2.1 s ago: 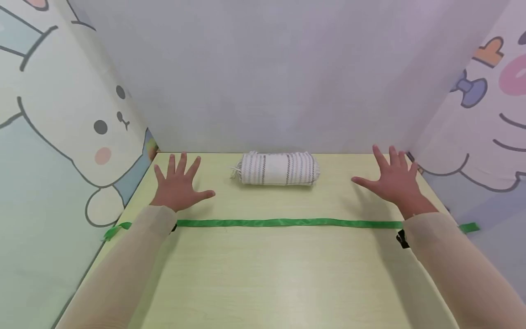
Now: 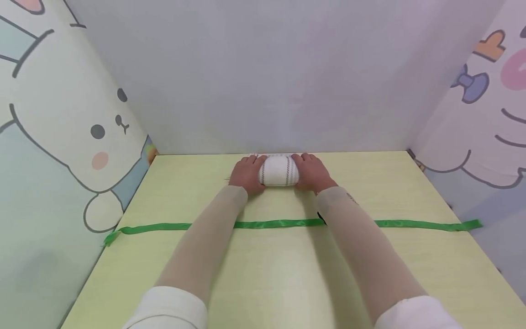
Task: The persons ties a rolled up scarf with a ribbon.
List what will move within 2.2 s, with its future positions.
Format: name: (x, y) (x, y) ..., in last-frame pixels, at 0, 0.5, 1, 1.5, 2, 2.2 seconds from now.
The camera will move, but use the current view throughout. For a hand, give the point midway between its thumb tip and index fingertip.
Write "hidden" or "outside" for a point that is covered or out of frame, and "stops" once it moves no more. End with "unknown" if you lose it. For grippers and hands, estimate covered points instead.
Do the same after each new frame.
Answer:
left hand: (265, 172) (263, 170) (258, 167) (255, 164) stops

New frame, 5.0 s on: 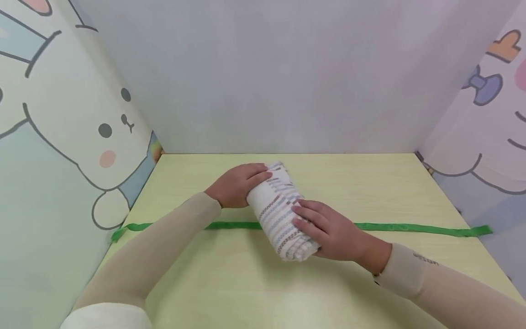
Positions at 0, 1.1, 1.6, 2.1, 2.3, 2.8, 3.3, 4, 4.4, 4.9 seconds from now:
rolled white striped scarf: (284, 212) (290, 224) (291, 227) (290, 225) stops
left hand: (266, 189) (287, 194) (287, 199) (286, 198) (286, 197) (276, 186) (263, 190) (257, 215) (252, 224) (244, 224)
right hand: (297, 238) (295, 255) (295, 259) (296, 264) (295, 265) (307, 207) (326, 199) (319, 216) (320, 223) (319, 225)

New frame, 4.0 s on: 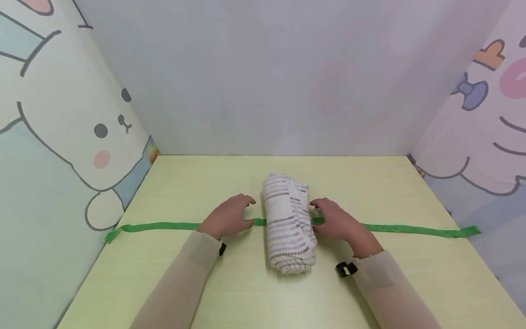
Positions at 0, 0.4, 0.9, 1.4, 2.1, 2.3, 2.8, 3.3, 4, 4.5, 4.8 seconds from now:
green satin ribbon: (261, 222) (261, 222) (260, 220) (259, 217) (261, 212) (261, 211) (261, 206) (265, 198) (272, 202) (273, 200) (273, 197)
left hand: (252, 215) (248, 224) (240, 225) (240, 218) (242, 201) (245, 199) (256, 196) (265, 196) (266, 213) (271, 210) (276, 199)
right hand: (313, 217) (314, 224) (314, 225) (323, 221) (320, 203) (319, 202) (312, 199) (307, 199) (312, 217) (307, 211) (306, 192)

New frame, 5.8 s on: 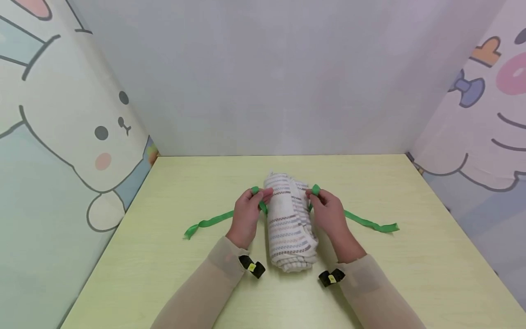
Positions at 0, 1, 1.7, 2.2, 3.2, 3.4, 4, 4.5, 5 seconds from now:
green satin ribbon: (263, 206) (264, 200) (268, 196) (270, 190) (289, 188) (290, 187) (285, 186) stops
left hand: (265, 193) (259, 183) (267, 180) (272, 180) (293, 183) (293, 183) (292, 187) (291, 183) (290, 182)
right hand: (311, 194) (315, 187) (307, 185) (307, 186) (293, 189) (291, 191) (286, 192) (287, 194) (290, 190)

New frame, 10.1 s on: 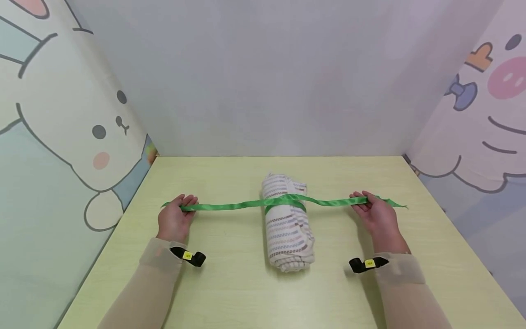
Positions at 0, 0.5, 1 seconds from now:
right hand: (371, 192) (363, 200) (353, 194)

